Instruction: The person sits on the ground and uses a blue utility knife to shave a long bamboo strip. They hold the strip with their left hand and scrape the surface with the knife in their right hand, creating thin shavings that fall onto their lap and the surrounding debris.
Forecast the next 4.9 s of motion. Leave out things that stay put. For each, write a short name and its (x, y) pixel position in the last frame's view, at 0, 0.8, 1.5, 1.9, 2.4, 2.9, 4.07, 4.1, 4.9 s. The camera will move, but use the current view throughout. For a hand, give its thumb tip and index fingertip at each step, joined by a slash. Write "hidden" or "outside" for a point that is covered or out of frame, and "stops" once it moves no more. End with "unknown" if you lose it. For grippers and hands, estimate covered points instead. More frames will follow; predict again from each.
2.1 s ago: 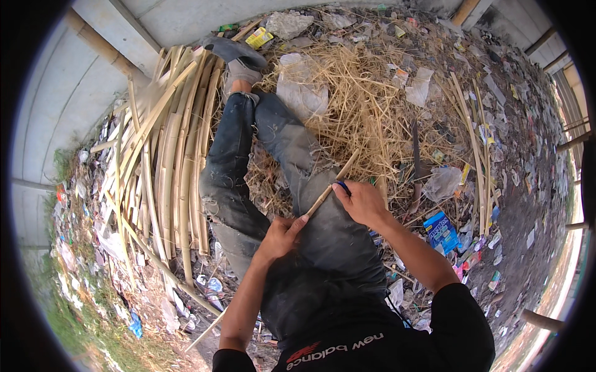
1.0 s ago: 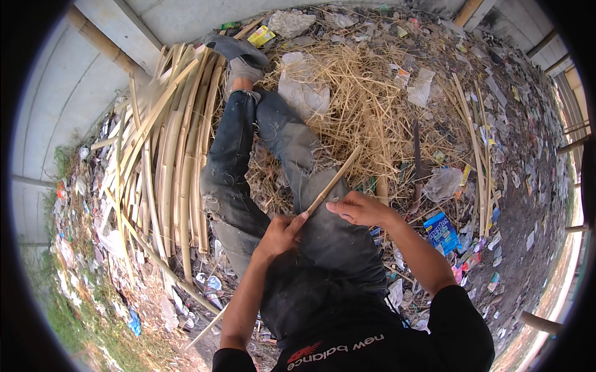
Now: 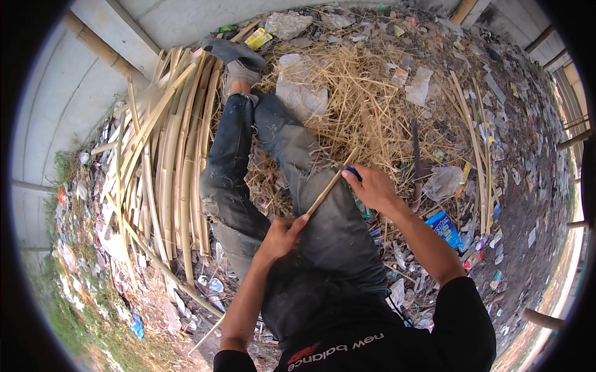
blue utility knife: (355, 174) (363, 169) (371, 161) (351, 178) (387, 143) (366, 163) (359, 165) (354, 171) (338, 188)
left hand: (307, 216)/(296, 238) (310, 218)/(301, 233) (310, 219)/(305, 221) (309, 216)/(301, 234) (305, 218)/(295, 242) (309, 219)/(304, 226) (308, 217)/(301, 232) (308, 216)/(301, 233) (304, 215)/(297, 240)
right hand: (345, 173)/(356, 176) (354, 169)/(361, 175) (361, 158)/(367, 165) (343, 178)/(352, 179) (377, 139)/(382, 152) (366, 155)/(367, 168) (348, 165)/(351, 174) (346, 167)/(350, 176) (332, 182)/(340, 189)

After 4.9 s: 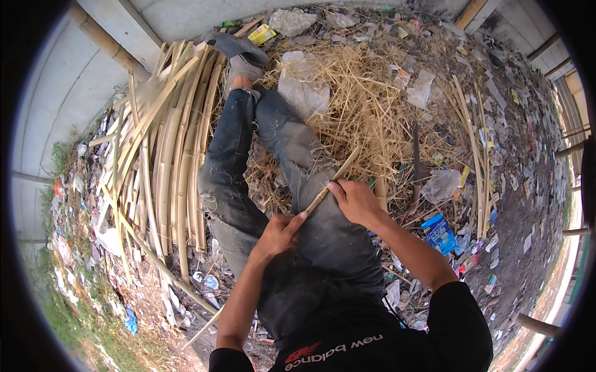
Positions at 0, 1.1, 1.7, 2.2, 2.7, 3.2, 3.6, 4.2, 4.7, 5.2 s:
long bamboo strip: (295, 224) (298, 224) (296, 224) (298, 225) (298, 226) (293, 223) (297, 231) (321, 218) (317, 208) (316, 207)
blue utility knife: (338, 187) (335, 196) (365, 175) (340, 192) (333, 196) (344, 196) (348, 183) (402, 149) (388, 178) (337, 207)
left hand: (304, 213)/(295, 238) (308, 215)/(297, 237) (308, 213)/(296, 237) (310, 216)/(304, 219) (312, 217)/(307, 221) (298, 214)/(294, 225) (303, 237)/(300, 215) (250, 290)/(226, 266) (255, 288)/(248, 284) (282, 258)/(276, 263)
right hand: (333, 181)/(340, 188) (321, 197)/(338, 203) (350, 174)/(362, 185) (324, 194)/(336, 197) (323, 200)/(331, 196) (334, 195)/(338, 202) (334, 178)/(333, 180) (409, 121)/(400, 119) (386, 155)/(379, 167) (332, 210)/(340, 209)

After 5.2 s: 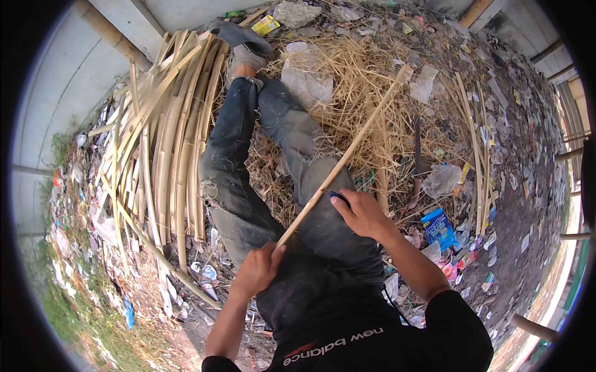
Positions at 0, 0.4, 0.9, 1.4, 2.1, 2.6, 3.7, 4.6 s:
blue utility knife: (338, 197) (326, 203) (318, 202) (378, 146) (348, 167) (353, 160) (436, 124) (335, 193)
left hand: (282, 247)/(276, 252) (283, 245)/(277, 248) (257, 279)/(251, 272) (258, 287)/(254, 290) (258, 275)/(253, 278) (254, 275)/(245, 277) (224, 289)/(210, 293) (294, 234)/(274, 241)
right hand: (333, 200)/(341, 199) (322, 207)/(336, 211) (311, 208)/(327, 206) (370, 145)/(377, 156) (336, 175)/(350, 182) (346, 162)/(360, 168) (429, 114)/(427, 126) (330, 197)/(344, 200)

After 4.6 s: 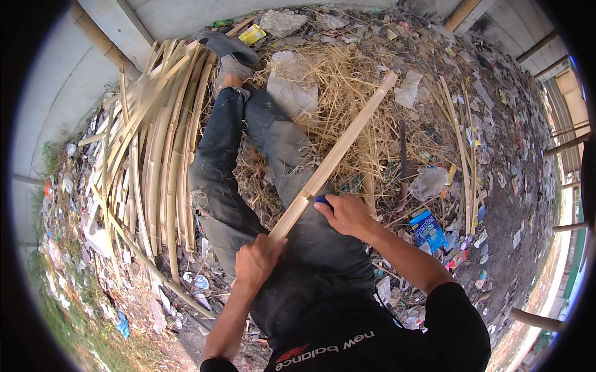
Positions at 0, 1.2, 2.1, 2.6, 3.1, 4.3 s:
long bamboo strip: (307, 194) (296, 199) (300, 202) (309, 188) (299, 203) (296, 194)
blue utility knife: (323, 200) (329, 168) (341, 174) (319, 197) (323, 189) (349, 212)
left hand: (284, 241)/(264, 248) (238, 283)/(220, 289) (276, 255)/(261, 239) (309, 204)/(295, 203) (277, 249)/(267, 246) (279, 235)/(263, 231)
right hand: (318, 204)/(332, 207) (319, 174)/(322, 162) (338, 178)/(347, 183) (315, 202)/(330, 205) (318, 190)/(332, 197) (340, 232)/(339, 210)

